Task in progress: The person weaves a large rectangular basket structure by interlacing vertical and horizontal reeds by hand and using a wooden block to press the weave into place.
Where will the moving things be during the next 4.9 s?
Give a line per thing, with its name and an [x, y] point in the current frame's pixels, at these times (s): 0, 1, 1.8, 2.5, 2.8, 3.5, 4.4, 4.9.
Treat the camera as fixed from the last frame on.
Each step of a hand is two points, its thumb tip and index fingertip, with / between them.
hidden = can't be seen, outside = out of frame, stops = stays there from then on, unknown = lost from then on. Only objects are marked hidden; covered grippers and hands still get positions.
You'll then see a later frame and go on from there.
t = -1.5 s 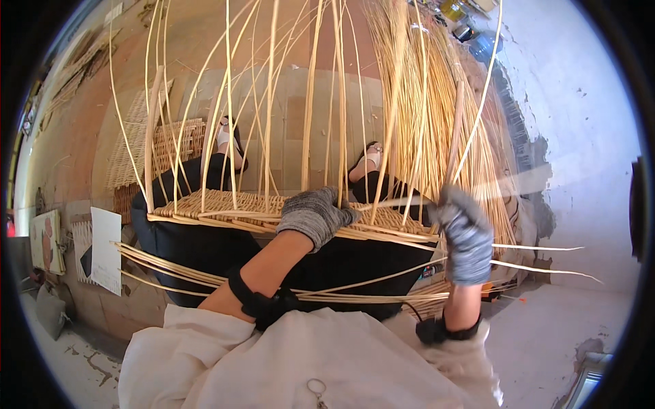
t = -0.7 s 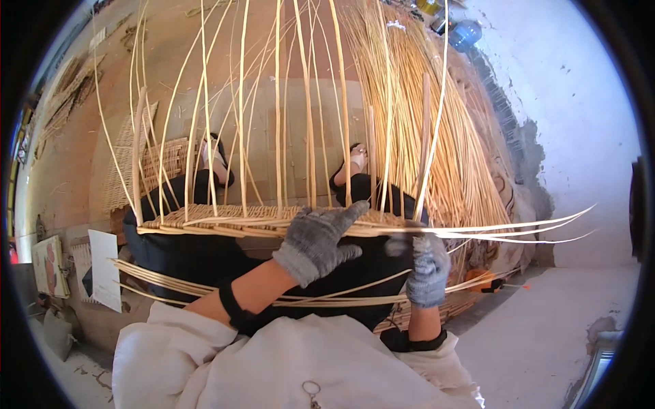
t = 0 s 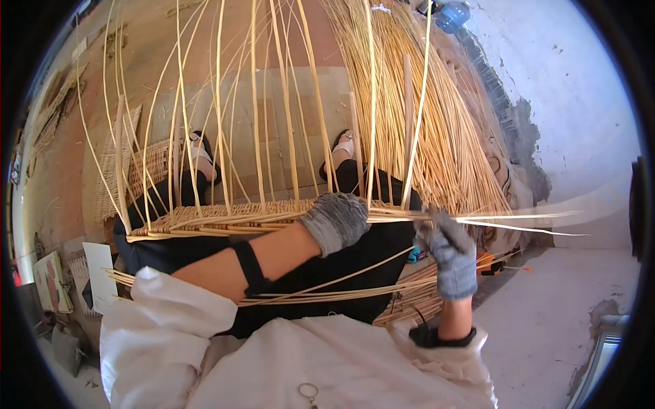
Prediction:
rectangular wicker basket with upright reeds: [268, 217] [270, 213] [264, 213] [264, 214] [271, 212] [267, 216] [253, 205] [297, 221]
long thin weaving reeds: [471, 219] [494, 213] [513, 210] [507, 211] [502, 221] [488, 235] [494, 205] [468, 408]
left hand: [365, 228]/[351, 203] [399, 226]/[381, 190] [388, 206]/[383, 175] [398, 226]/[385, 187] [397, 224]/[383, 201] [393, 225]/[387, 212] [420, 169]/[403, 174] [425, 384]/[425, 360]
right hand: [431, 223]/[429, 208] [401, 145]/[412, 118] [386, 106]/[387, 107] [385, 127]/[410, 99] [391, 187]/[398, 172] [396, 234]/[405, 211] [403, 245]/[427, 209] [432, 259]/[448, 237]

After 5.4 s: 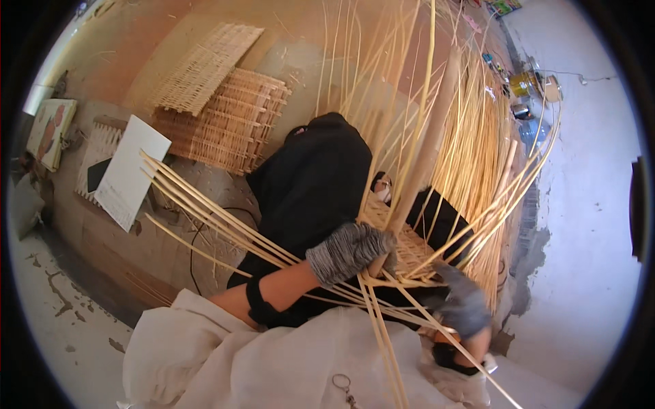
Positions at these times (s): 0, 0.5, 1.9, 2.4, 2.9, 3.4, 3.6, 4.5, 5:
rectangular wicker basket with upright reeds: [401, 243] [401, 261] [402, 239] [395, 234] stops
long thin weaving reeds: [394, 343] [391, 352] [388, 341] [382, 337] [384, 332] [394, 335] [402, 328] [461, 281] [478, 231]
left hand: [397, 239]/[389, 259] [398, 243]/[394, 254] [379, 252]/[365, 239] [386, 249]/[367, 247] [341, 309]/[348, 264] [361, 278]/[347, 251] [338, 298]/[350, 265] [362, 289]/[350, 258] [367, 273]/[351, 258]
right hand: [437, 291]/[438, 273] [389, 361]/[381, 346] [417, 162]/[409, 147] [398, 284]/[404, 257] [392, 291]/[402, 273] [413, 362]/[397, 359] [426, 357]/[407, 353] [426, 282]/[416, 284] [447, 235]/[459, 213]

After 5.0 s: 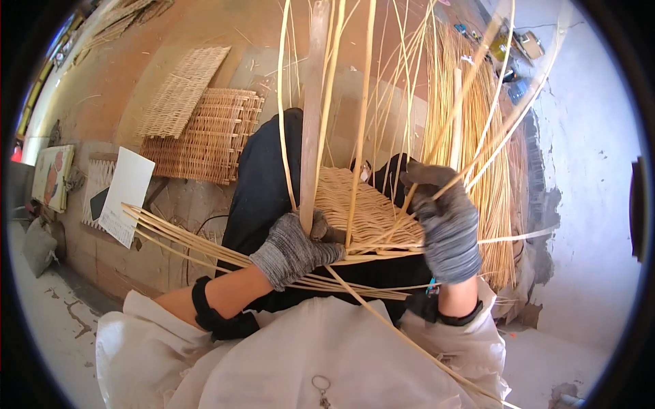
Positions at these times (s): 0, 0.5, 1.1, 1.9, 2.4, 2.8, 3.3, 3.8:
rectangular wicker basket with upright reeds: [363, 213] [353, 206] [358, 209] [350, 195] [346, 199] [354, 192] [338, 194] [342, 192]
long thin weaving reeds: [450, 189] [401, 212] [462, 253] [451, 255] [467, 231] [492, 227] [470, 243] [477, 239]
left hand: [339, 253]/[316, 239] [335, 241]/[311, 227] [329, 238]/[301, 223] [286, 182]/[298, 185] [313, 245]/[286, 213] [352, 231]/[344, 202] [351, 213]/[332, 202] [374, 190]/[384, 158]
right hand: [416, 200]/[423, 173] [356, 150]/[351, 143] [380, 249]/[382, 228] [361, 249]/[389, 212] [434, 225]/[439, 220] [442, 213]/[443, 203] [389, 159]/[401, 108] [370, 221]/[384, 193]

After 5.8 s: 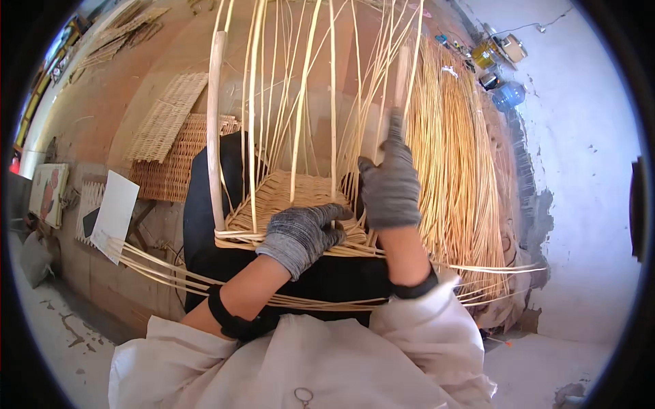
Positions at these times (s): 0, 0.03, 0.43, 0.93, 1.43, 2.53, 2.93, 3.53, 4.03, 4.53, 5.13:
rectangular wicker basket with upright reeds: [302, 207] [300, 207] [303, 210] [297, 207] [297, 210] [295, 238] [270, 238] [273, 241] [300, 232] stops
long thin weaving reeds: [461, 268] [460, 267] [469, 278] [457, 291] [461, 296] [255, 326] [231, 315] [270, 299] [279, 305] [267, 312] [259, 319]
left hand: [341, 236]/[346, 215] [337, 236]/[342, 214] [374, 274]/[381, 231] [354, 264]/[364, 226] [348, 215]/[348, 177] [214, 225]/[226, 247] [229, 212]/[248, 233] [245, 257]/[254, 249] [256, 253]/[240, 247] [239, 236]/[232, 231] [214, 275]/[230, 247]
right hand: [369, 167]/[401, 122] [362, 170]/[405, 121] [367, 210]/[368, 199] [358, 263]/[392, 218] [355, 255]/[375, 245] [346, 261]/[347, 249] [258, 309]/[211, 298] [269, 299]/[262, 288] [279, 144]/[285, 118] [233, 190]/[240, 190] [269, 265]/[267, 245]

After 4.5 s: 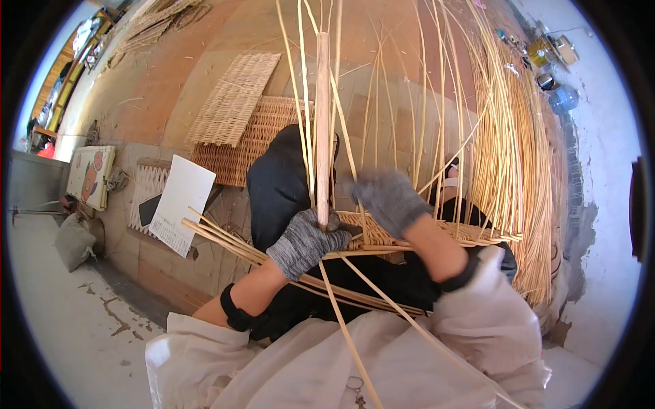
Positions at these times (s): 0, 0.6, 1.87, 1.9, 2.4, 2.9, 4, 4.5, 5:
long thin weaving reeds: [374, 312] [366, 319] [392, 220] [389, 220] [439, 208] [426, 283] [476, 228] [493, 257] [494, 246]
left hand: [349, 235]/[340, 230] [323, 276]/[340, 247] [339, 230]/[315, 217] [338, 230]/[313, 218] [345, 230]/[319, 216] [328, 274]/[303, 249] [347, 154]/[356, 139] [376, 253]/[366, 206] [383, 254]/[378, 230]
right hand: [346, 188]/[349, 187] [378, 266]/[379, 246] [375, 163]/[392, 127] [372, 165]/[393, 128] [380, 226]/[392, 220] [363, 284]/[373, 277] [420, 221]/[414, 226] [372, 148]/[387, 123] [391, 213]/[387, 201]

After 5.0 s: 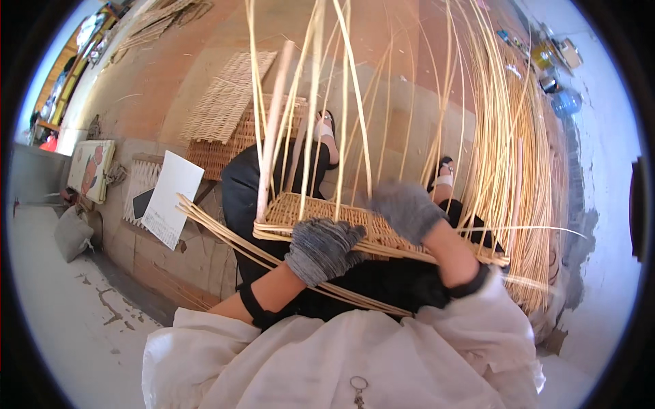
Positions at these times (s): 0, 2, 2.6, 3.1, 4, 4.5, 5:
rectangular wicker basket with upright reeds: [374, 230] [380, 221] [381, 225] [378, 223] [400, 225] [378, 220] [371, 221]
long thin weaving reeds: [481, 251] [478, 265] [472, 295] [491, 270] [502, 279] [487, 253] [490, 286]
left hand: [362, 254]/[358, 229] [379, 200]/[366, 205] [374, 230]/[376, 196] [367, 214]/[366, 207] [391, 192]/[381, 197] [400, 243]/[399, 224] [400, 233]/[390, 220]
right hand: [372, 212]/[370, 201] [429, 238]/[409, 246] [427, 267]/[423, 264] [393, 150]/[403, 112] [378, 279]/[387, 259] [471, 227]/[463, 233] [438, 223]/[454, 180]

